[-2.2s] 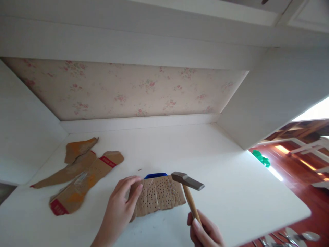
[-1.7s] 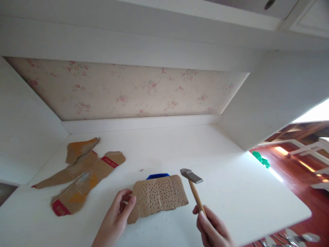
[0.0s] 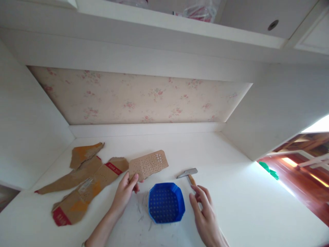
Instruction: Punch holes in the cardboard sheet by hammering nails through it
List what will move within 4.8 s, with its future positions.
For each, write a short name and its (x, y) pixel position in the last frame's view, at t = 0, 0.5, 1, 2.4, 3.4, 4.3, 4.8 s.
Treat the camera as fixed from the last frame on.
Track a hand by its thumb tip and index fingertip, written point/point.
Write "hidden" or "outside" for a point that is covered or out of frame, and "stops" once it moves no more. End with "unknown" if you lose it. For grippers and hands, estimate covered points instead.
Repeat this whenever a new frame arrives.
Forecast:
perforated cardboard sheet with nails: (148, 165) (147, 167) (147, 167) (148, 160) (146, 158) (153, 158) (156, 161)
left hand: (139, 174)/(138, 177) (137, 172)/(129, 164) (143, 175)/(138, 181) (150, 166)/(149, 169) (149, 166)/(149, 163) (152, 167)/(150, 162) (153, 168)/(151, 167)
right hand: (193, 195)/(190, 188) (181, 182)/(173, 183) (173, 167)/(170, 172) (165, 162)/(163, 160) (160, 166)/(156, 162) (157, 168)/(154, 166) (157, 169)/(154, 167)

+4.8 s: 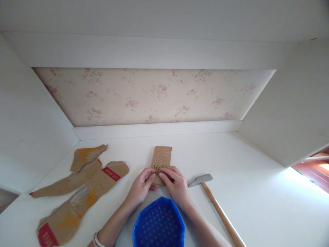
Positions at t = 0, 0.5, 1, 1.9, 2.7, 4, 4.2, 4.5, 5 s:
perforated cardboard sheet with nails: (161, 165) (160, 165) (159, 164) (154, 162) (156, 163) (154, 164) stops
left hand: (157, 173)/(155, 172) (157, 176)/(158, 172) (156, 174)/(157, 170) (157, 176)/(158, 172) (158, 175)/(159, 174) (154, 180)/(156, 180) (154, 180)/(155, 182) (155, 180)/(156, 183) (154, 179)/(156, 186)
right hand: (162, 174)/(158, 172) (161, 174)/(157, 175) (162, 174)/(160, 172) (161, 175)/(160, 167) (164, 173)/(165, 162) stops

